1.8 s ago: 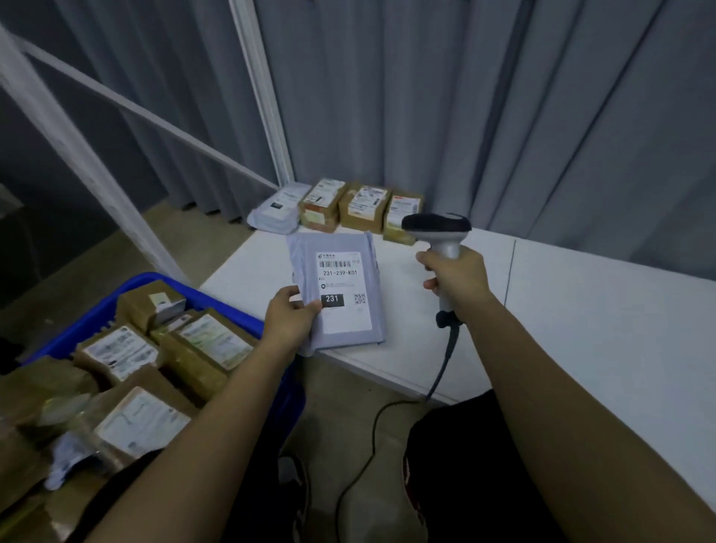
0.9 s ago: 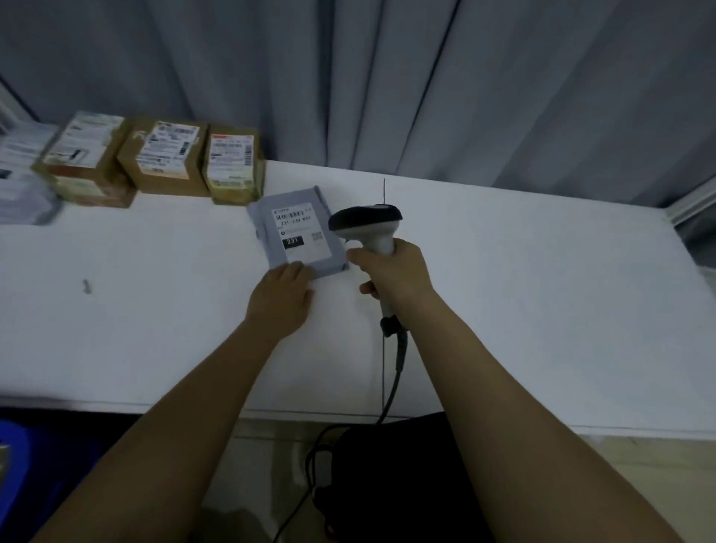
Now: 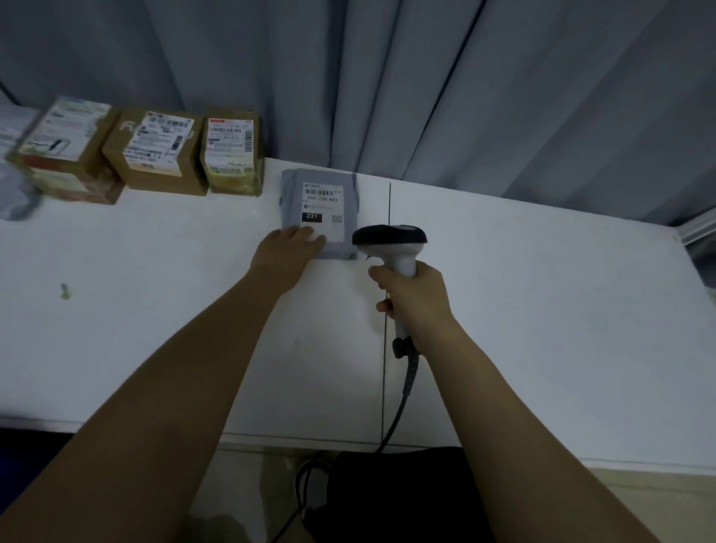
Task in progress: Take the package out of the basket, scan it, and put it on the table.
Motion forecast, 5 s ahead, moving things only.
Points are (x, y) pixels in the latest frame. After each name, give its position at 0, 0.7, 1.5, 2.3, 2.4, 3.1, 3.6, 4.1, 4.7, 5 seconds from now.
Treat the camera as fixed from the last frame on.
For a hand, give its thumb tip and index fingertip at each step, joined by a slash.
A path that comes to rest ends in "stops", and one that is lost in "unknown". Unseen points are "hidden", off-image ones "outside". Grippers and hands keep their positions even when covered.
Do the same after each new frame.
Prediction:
handheld barcode scanner: (394, 247) (361, 235) (354, 228) (186, 258) (66, 329) outside outside outside outside outside
flat grey mailer bag: (320, 212) (302, 195) (308, 197) (302, 193) stops
left hand: (302, 261)/(317, 232) (267, 186)/(249, 145) (284, 208)/(294, 165) (10, 346)/(2, 318) outside unknown
right hand: (372, 268)/(379, 277) (344, 260)/(356, 270) (333, 247)/(343, 258) (163, 292)/(181, 307) (52, 375)/(77, 386) outside outside outside outside outside

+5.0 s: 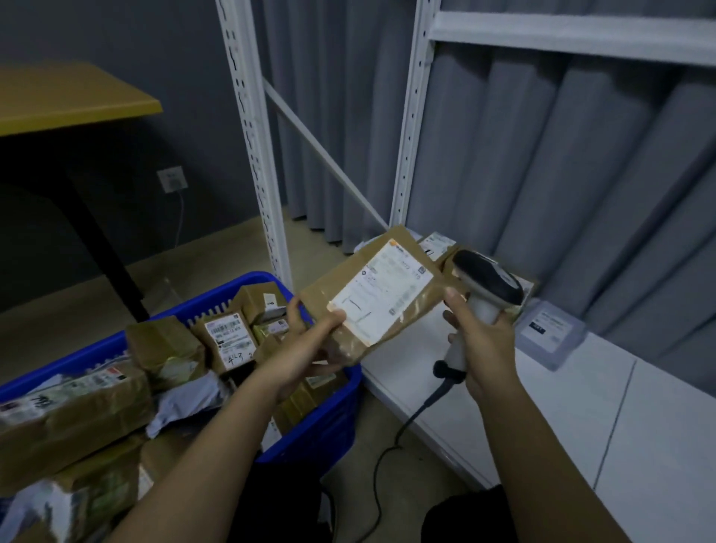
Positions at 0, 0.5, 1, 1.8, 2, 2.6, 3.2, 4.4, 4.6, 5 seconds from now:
handheld barcode scanner: (487, 288) (440, 283) (418, 300) (457, 300) (451, 299) (417, 319) (431, 313) (445, 304) (439, 304) (422, 300)
flat taped brown box with white label: (375, 293) (372, 345) (338, 315) (365, 308) (364, 326) (333, 316) (339, 318) (360, 276) (352, 275) (349, 275)
left hand: (345, 317)/(311, 289) (360, 354)/(349, 339) (336, 323)/(318, 319) (333, 300)/(310, 300) (324, 317)/(326, 322) (315, 330)/(285, 312) (318, 331)/(291, 316) (370, 286)/(354, 271) (351, 301)/(350, 278) (341, 300)/(341, 283)
right hand: (447, 289)/(464, 286) (402, 313)/(417, 294) (399, 319)/(408, 315) (417, 310)/(431, 302) (416, 317)/(425, 307) (395, 342)/(407, 344) (408, 333)/(417, 337) (429, 312)/(435, 323) (423, 310)/(430, 319) (406, 306)/(413, 314)

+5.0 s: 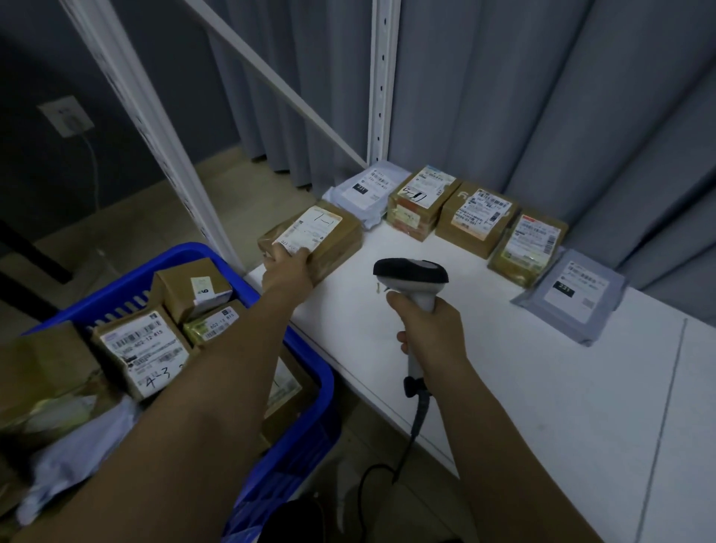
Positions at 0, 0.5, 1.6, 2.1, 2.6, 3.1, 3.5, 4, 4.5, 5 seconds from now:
handheld barcode scanner: (414, 282) (408, 275) (287, 336) (404, 341) (433, 354) (438, 349) (523, 314) (554, 311) (519, 309) (499, 292)
brown box with yellowish label marked 3-1: (280, 387) (280, 387) (181, 412) (290, 369) (309, 369) (312, 369) (385, 325) (431, 316) (400, 273) (392, 247)
left hand: (304, 274)/(302, 250) (312, 281)/(310, 243) (180, 399)/(123, 370) (265, 353)/(233, 299) (281, 352)/(248, 297) (284, 352)/(248, 296) (354, 295)/(305, 270) (436, 317)/(428, 290) (397, 324)/(406, 289) (390, 293)/(401, 260)
right hand: (391, 293)/(401, 307) (383, 289)/(392, 304) (268, 366)/(285, 366) (377, 378)/(394, 371) (401, 399)/(422, 409) (409, 387)/(427, 404) (488, 335)/(500, 346) (519, 329)/(529, 338) (492, 329)/(496, 339) (471, 313)/(477, 322)

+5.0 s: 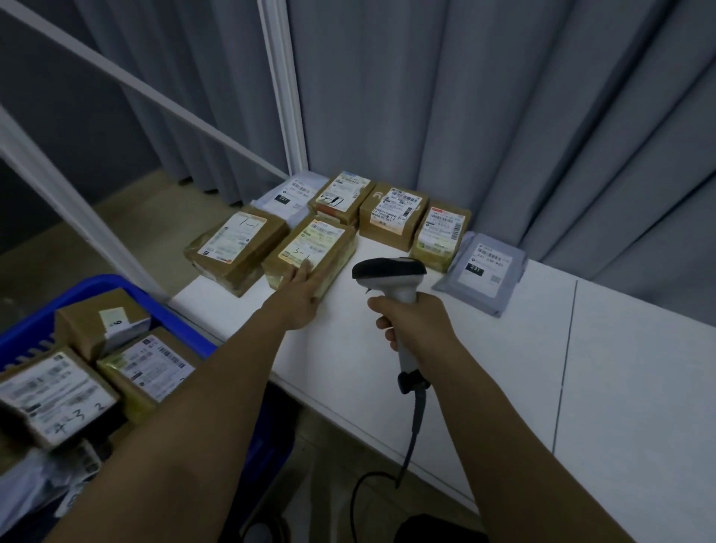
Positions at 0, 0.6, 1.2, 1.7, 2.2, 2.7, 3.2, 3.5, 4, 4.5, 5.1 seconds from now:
handheld barcode scanner: (393, 279) (215, 320) (152, 348) (158, 342) (241, 300) (304, 305) (319, 323) (354, 309) (465, 291) (477, 296) (403, 280)
small brown box marked 4-3 2: (54, 399) (54, 399) (76, 405) (65, 399) (153, 319) (207, 336) (220, 342) (250, 333) (356, 322) (368, 274) (370, 266)
left hand: (314, 296)/(322, 264) (87, 370)/(71, 344) (50, 394)/(6, 374) (48, 391)/outside (84, 332)/(74, 294) (202, 386)/(121, 306) (219, 387)/(148, 311) (242, 371)/(185, 315) (340, 318)/(336, 300) (377, 310)/(390, 286) (306, 296)/(304, 264)
right hand: (371, 302)/(377, 309) (202, 351)/(210, 358) (144, 378)/(152, 386) (146, 376)/(154, 380) (188, 338)/(206, 318) (272, 340)/(291, 329) (288, 360)/(310, 360) (327, 341)/(344, 344) (436, 308)/(450, 315) (452, 312)/(457, 318) (381, 300)/(389, 305)

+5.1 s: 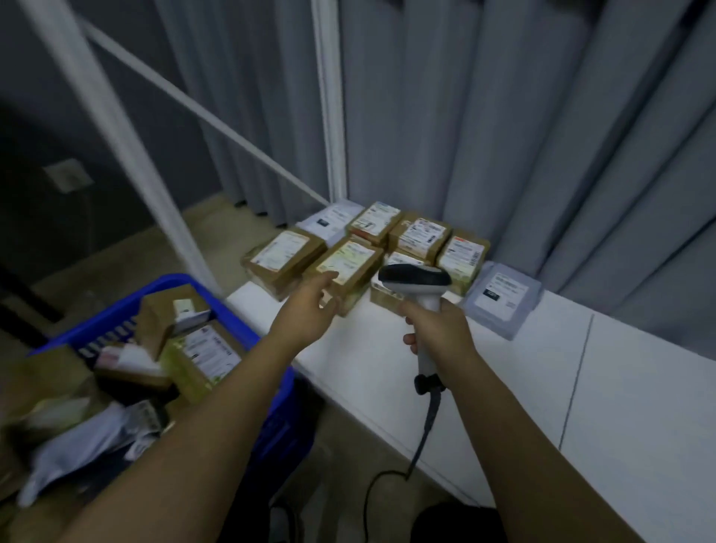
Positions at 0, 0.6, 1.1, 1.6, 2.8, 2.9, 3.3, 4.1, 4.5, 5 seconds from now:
handheld barcode scanner: (417, 287) outside outside outside (34, 237) (102, 211) (271, 222) (324, 331) (381, 316) (509, 332)
long brown box marked 7936: outside outside outside outside (53, 293) (113, 295) (239, 289) (240, 326) (294, 332) (411, 362)
left hand: (338, 296)/(338, 272) outside outside outside outside outside (169, 312)/(174, 297) (212, 349)/(211, 331) (261, 337)/(254, 328) (410, 332)/(401, 333)
right hand: (398, 301)/(405, 306) (0, 465)/(29, 439) outside outside outside/(27, 270) (15, 287)/(85, 253) (229, 266)/(261, 242) (292, 371)/(316, 382) (351, 345)/(366, 350) (478, 347)/(487, 353)

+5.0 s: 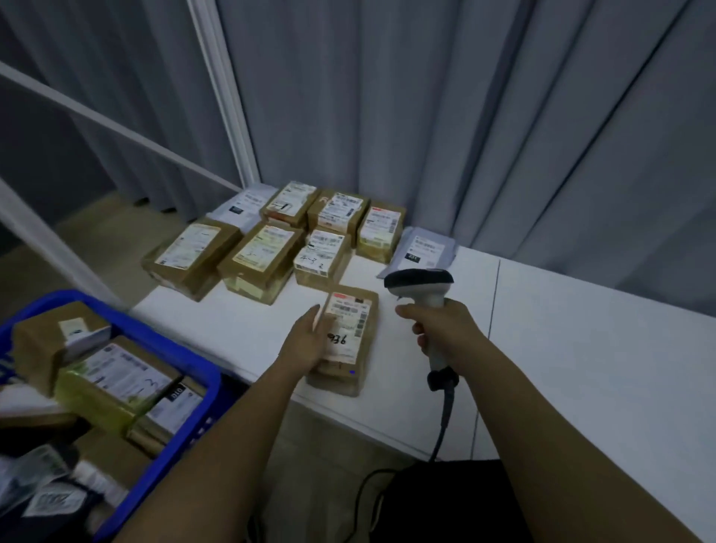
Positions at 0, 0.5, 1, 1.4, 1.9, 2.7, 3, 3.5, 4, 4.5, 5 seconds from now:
handheld barcode scanner: (422, 289) (441, 287) (433, 284) (383, 280) outside outside outside outside (281, 248) (366, 251) (344, 232)
long brown box marked 7936: (343, 337) (364, 306) (358, 275) (345, 288) (345, 288) (345, 288) (345, 288) (345, 288) hidden hidden hidden
crumpled grey mailer bag: outside outside outside outside outside outside outside outside (255, 298) (312, 332) (277, 324)
left hand: (334, 307)/(328, 310) (367, 341)/(369, 305) (358, 312)/(360, 281) (307, 308)/(314, 282) outside outside outside unknown
right hand: (396, 309)/(406, 313) (417, 305)/(426, 308) (409, 302)/(417, 305) (359, 306)/(368, 307) outside outside outside outside (200, 338)/(253, 294) (324, 290)/(350, 256) (294, 273)/(314, 252)

